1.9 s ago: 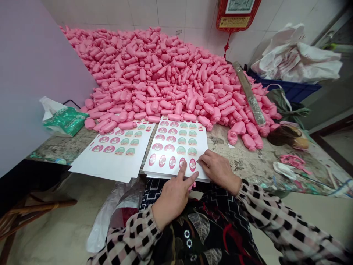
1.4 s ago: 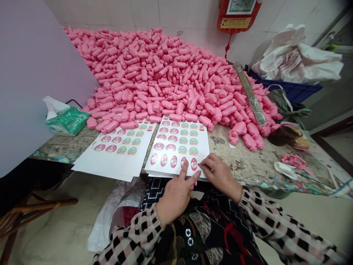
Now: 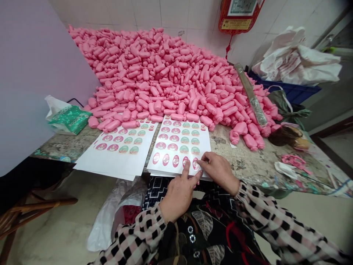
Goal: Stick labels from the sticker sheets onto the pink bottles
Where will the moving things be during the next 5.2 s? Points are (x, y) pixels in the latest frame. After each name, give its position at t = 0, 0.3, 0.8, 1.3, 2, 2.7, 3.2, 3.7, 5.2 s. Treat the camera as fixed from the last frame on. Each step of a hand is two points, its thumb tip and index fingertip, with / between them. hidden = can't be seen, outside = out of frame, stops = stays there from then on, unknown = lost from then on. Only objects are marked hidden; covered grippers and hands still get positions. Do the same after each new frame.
pink bottle: hidden hidden (180, 180) (183, 173) (188, 184) hidden hidden hidden hidden
pink bottle: (240, 128) (240, 128) (240, 128) (240, 128) (240, 128) (243, 128) (189, 181) (179, 177) (188, 187)
pink oval sticker: (196, 164) (196, 163) (197, 163) (183, 175) (187, 185) hidden hidden hidden hidden
left hand: (190, 186)/(201, 169) (190, 186)/(201, 170) (182, 169)/(187, 164) (178, 156)/(191, 160) (186, 166)/(194, 173) unknown
right hand: (199, 160)/(204, 163) (199, 158)/(204, 161) (202, 160)/(205, 163) (191, 171)/(193, 173) (192, 170)/(195, 164) (236, 130)/(245, 129) (201, 190)/(194, 176) (197, 159)/(194, 158) (192, 162)/(192, 164)

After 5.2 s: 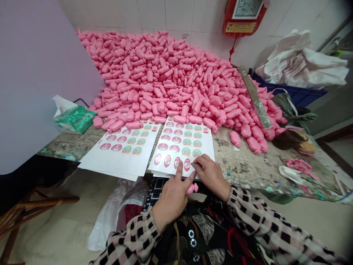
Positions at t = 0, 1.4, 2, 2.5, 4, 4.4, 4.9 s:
pink bottle: (191, 189) (176, 181) (181, 178) (183, 180) hidden hidden hidden
pink bottle: (235, 138) (235, 138) (235, 138) (235, 138) (238, 136) (190, 178) (169, 177)
pink oval sticker: (187, 165) (183, 167) (182, 174) (184, 178) hidden hidden hidden
left hand: (184, 190)/(195, 171) (170, 160)/(187, 172) (174, 158)/(191, 169) (189, 169)/(192, 174) unknown
right hand: (195, 163)/(194, 166) (190, 165)/(194, 166) (189, 172)/(192, 173) (191, 172)/(191, 174) (234, 143)/(234, 138) (195, 164)/(193, 168) (186, 158)/(185, 159)

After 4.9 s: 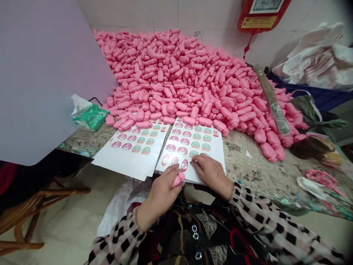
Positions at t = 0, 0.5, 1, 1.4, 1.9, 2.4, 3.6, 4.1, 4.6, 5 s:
pink bottle: (178, 180) (184, 185) (184, 184) (181, 185) (176, 186) (171, 186) (175, 178) (141, 218) hidden hidden
pink bottle: (220, 125) (220, 125) (220, 125) (220, 125) (220, 125) (220, 125) (220, 125) (220, 125) (220, 129) (176, 194)
pink oval sticker: (185, 165) (185, 165) (185, 165) (185, 165) (183, 165) (188, 155) (176, 182) hidden hidden hidden
left hand: (182, 183)/(185, 173) (180, 187)/(189, 173) (181, 186)/(190, 172) (182, 187)/(191, 171) (181, 188)/(190, 171) (180, 188)/(181, 171) (183, 170)/(184, 166) (149, 212)/(147, 216) unknown
right hand: (195, 162)/(193, 162) (192, 162)/(192, 163) (192, 165)/(192, 167) (190, 165)/(190, 168) (187, 162)/(191, 164) (191, 155)/(195, 159) (184, 176)/(189, 174) (221, 133)/(222, 132) (222, 136)/(222, 133) (179, 176)/(178, 178)

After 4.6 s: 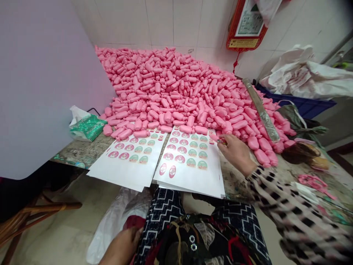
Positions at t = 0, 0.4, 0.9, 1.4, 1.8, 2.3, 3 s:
pink bottle: (215, 138) (175, 205) (174, 193) (176, 194) (177, 194) (177, 194) (168, 183)
pink oval sticker: (172, 172) (172, 172) (172, 172) (172, 172) (172, 172) (172, 165) (169, 182)
right hand: (217, 144)/(217, 141) (177, 185)/(177, 187) (180, 167)/(181, 167) (180, 169)/(181, 171) (177, 170)/(179, 173) (175, 163)/(179, 166) (174, 179)/(180, 181)

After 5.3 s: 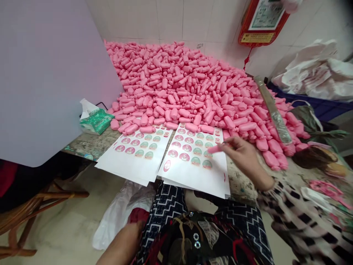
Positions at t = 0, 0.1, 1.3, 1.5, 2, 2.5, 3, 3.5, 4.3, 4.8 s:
pink bottle: (215, 149) (189, 186) (169, 188) (169, 189) (176, 192) (177, 190) (179, 190) (179, 190) (160, 183) (172, 178)
pink oval sticker: (167, 166) (167, 166) (167, 166) (167, 166) (167, 166) (167, 166) (167, 166) (167, 169) (159, 180) (167, 185)
right hand: (221, 145)/(224, 146) (193, 171)/(199, 172) (184, 160)/(182, 159) (185, 159)/(183, 159) (180, 163)/(180, 164) (180, 166)/(180, 167) (178, 166)/(178, 168) (175, 164)/(178, 165) (175, 170)/(181, 171) (177, 177)/(181, 177)

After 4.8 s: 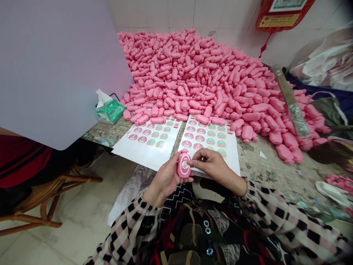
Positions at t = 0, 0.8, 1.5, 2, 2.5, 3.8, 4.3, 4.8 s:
pink bottle: (184, 164) (185, 165) (188, 173) hidden hidden hidden hidden hidden
pink oval sticker: (185, 165) (185, 166) (187, 173) hidden hidden hidden hidden hidden
white sticker sheet: (207, 146) (207, 146) (207, 146) (207, 146) (207, 146) (205, 142) (199, 146) (146, 164)
left hand: (179, 152)/(187, 152) (180, 153)/(189, 153) (194, 174)/(193, 164) (150, 207)/(151, 213) unknown
right hand: (189, 163)/(193, 163) (190, 164)/(193, 164) (189, 167)/(192, 160) (243, 136)/(247, 134) (246, 138)/(253, 135) (217, 165)/(213, 166) (205, 128)/(197, 122) (208, 125)/(203, 119)

